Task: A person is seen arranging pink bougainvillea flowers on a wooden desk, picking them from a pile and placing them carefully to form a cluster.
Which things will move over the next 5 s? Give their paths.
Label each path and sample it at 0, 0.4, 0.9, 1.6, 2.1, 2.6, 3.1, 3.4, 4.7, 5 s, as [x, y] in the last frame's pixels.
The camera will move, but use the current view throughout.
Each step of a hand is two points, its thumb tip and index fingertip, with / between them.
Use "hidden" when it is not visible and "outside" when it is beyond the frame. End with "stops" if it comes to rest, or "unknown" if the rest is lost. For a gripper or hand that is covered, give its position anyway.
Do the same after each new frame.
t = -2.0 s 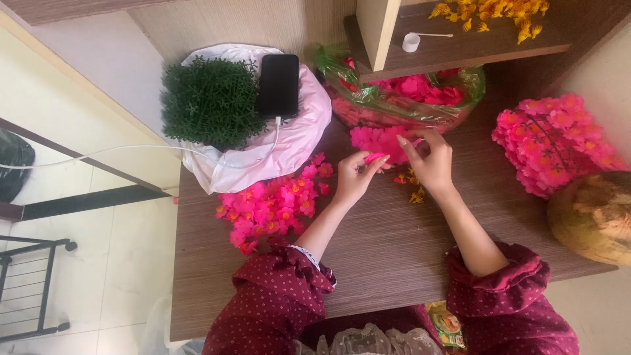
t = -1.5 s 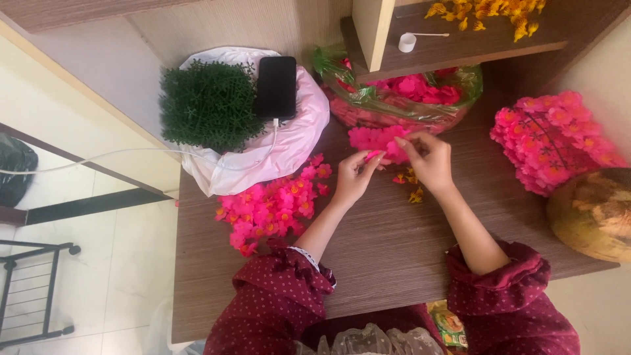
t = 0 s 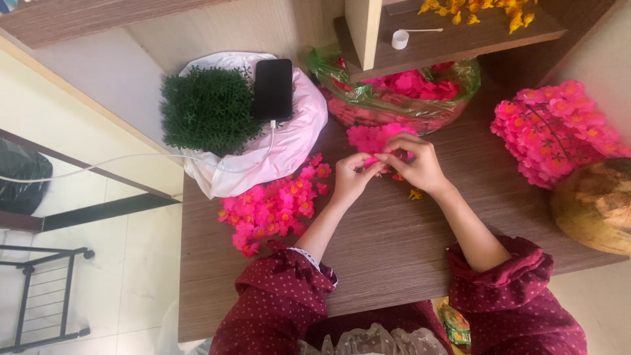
pink fabric petal: [371, 161] [374, 159] [372, 155] [364, 147] hidden hidden hidden hidden hidden hidden
small yellow and pink flower center: [397, 177] [397, 177] [397, 177] [397, 177] [397, 174] [398, 162] [398, 161] [397, 161] [396, 348] [381, 161]
left hand: [384, 164]/[383, 161] [384, 160]/[384, 160] [387, 162]/[374, 139] [368, 155]/[360, 137] [372, 161]/[366, 149] [369, 165]/[360, 157] [382, 169]/[375, 159] [380, 171]/[375, 162] [385, 171]/[377, 161] [379, 175]/[373, 159]
right hand: [378, 156]/[383, 154] [395, 136]/[404, 137] [382, 152]/[384, 152] [411, 132]/[412, 135] [398, 175]/[398, 167] [398, 165]/[400, 155] [399, 163]/[398, 153] [397, 163]/[397, 153] [390, 326]/[369, 317] [378, 171]/[377, 161]

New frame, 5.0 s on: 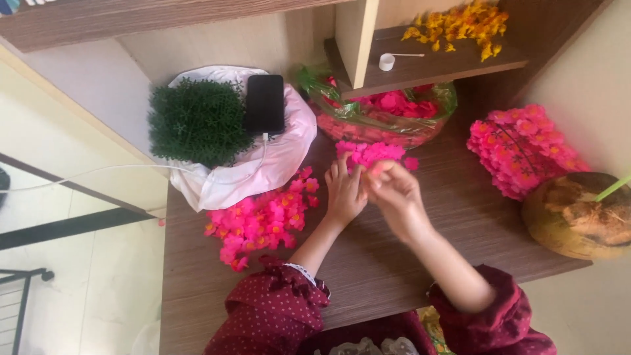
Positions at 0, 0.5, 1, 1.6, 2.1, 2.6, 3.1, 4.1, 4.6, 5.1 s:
small yellow and pink flower center: [375, 173] [378, 159] [380, 158] [368, 173] [366, 170] stops
left hand: [367, 187]/[362, 172] [371, 181]/[368, 176] [365, 168]/[364, 163] [361, 164]/[362, 159] [363, 164]/[362, 159] [361, 166]/[362, 161] [364, 167]/[365, 160] [364, 172]/[366, 169] stops
right hand: [373, 181]/[371, 172] [380, 164]/[376, 153] [383, 164]/[378, 156] [374, 175]/[371, 167] [371, 175]/[370, 168] [371, 175]/[370, 168] [372, 174]/[366, 158] [375, 170]/[372, 161] [372, 171]/[371, 163] [371, 173]/[367, 157]

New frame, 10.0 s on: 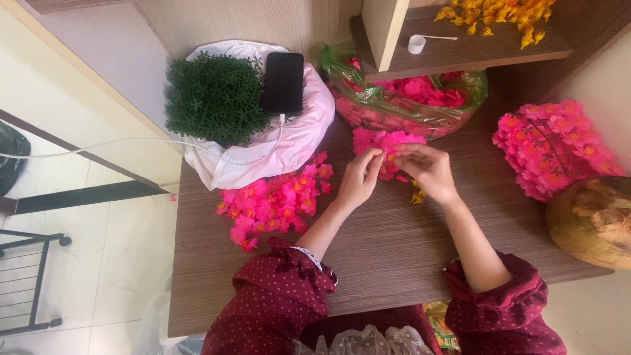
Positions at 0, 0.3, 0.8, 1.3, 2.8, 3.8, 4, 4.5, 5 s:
small yellow and pink flower center: hidden hidden hidden hidden [417, 173] [419, 166] [417, 162] [389, 169] [393, 164]
right hand: [393, 164]/[394, 148] [392, 163]/[394, 153] [390, 164]/[395, 155] [390, 164]/[390, 152] [423, 179]/[417, 171] [419, 171]/[419, 161] [417, 167]/[416, 158] [394, 173]/[391, 167] [396, 171]/[396, 164]

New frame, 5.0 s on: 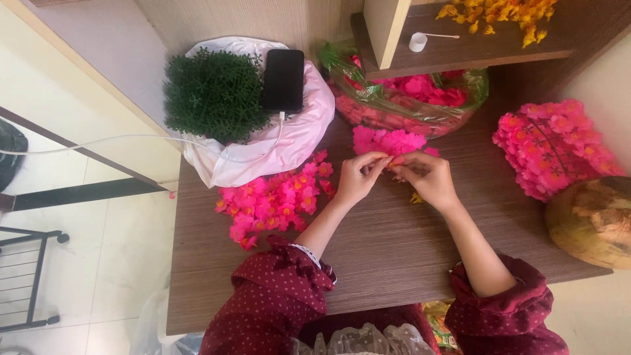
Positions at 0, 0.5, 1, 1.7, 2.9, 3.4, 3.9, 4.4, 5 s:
left hand: [389, 161]/[390, 157] [389, 163]/[392, 159] [390, 161]/[390, 155] [386, 158]/[386, 156] [387, 160]/[390, 155] [383, 160]/[382, 152] [330, 195]/[322, 177] [375, 163]/[371, 160] [385, 166]/[384, 157]
right hand: [396, 170]/[396, 163] [393, 170]/[395, 157] [391, 169]/[394, 154] [388, 168]/[393, 159] [390, 164]/[393, 156] [394, 163]/[399, 154] [346, 182]/[339, 161] [419, 175]/[420, 165] [422, 183]/[423, 173]

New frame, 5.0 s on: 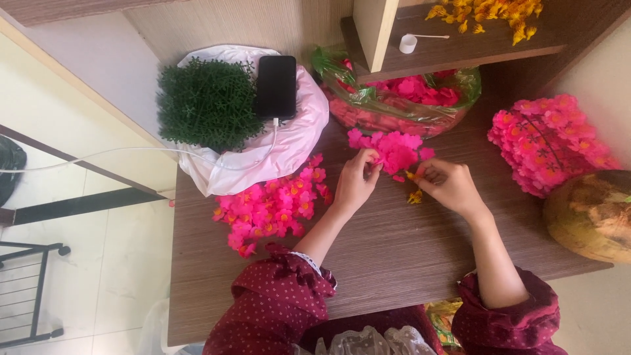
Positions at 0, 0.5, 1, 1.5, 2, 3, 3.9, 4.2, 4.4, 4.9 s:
pink fabric petal: [377, 161] [383, 162] [387, 159] [387, 163] [389, 162] [391, 167] [391, 165] [391, 165] [392, 165] [389, 170]
small yellow and pink flower center: [411, 177] [407, 175] [394, 173] [394, 173] [391, 171] [392, 172] [392, 170] [392, 169] [393, 169] [391, 175]
left hand: [380, 167]/[379, 158] [387, 170]/[387, 154] [384, 166]/[386, 151] [385, 163]/[387, 158] [385, 164]/[388, 159] [387, 168]/[393, 164] [388, 167]/[393, 164] [388, 167]/[393, 162] [390, 170]/[393, 161] [385, 170]/[385, 166]
right hand: [418, 183]/[418, 173] [413, 178]/[413, 166] [403, 178]/[397, 171] [401, 177]/[396, 168] [400, 177]/[399, 172] [396, 176]/[393, 165] [396, 175]/[395, 160] [395, 175]/[394, 161] [395, 174]/[394, 163] [395, 174]/[393, 167]

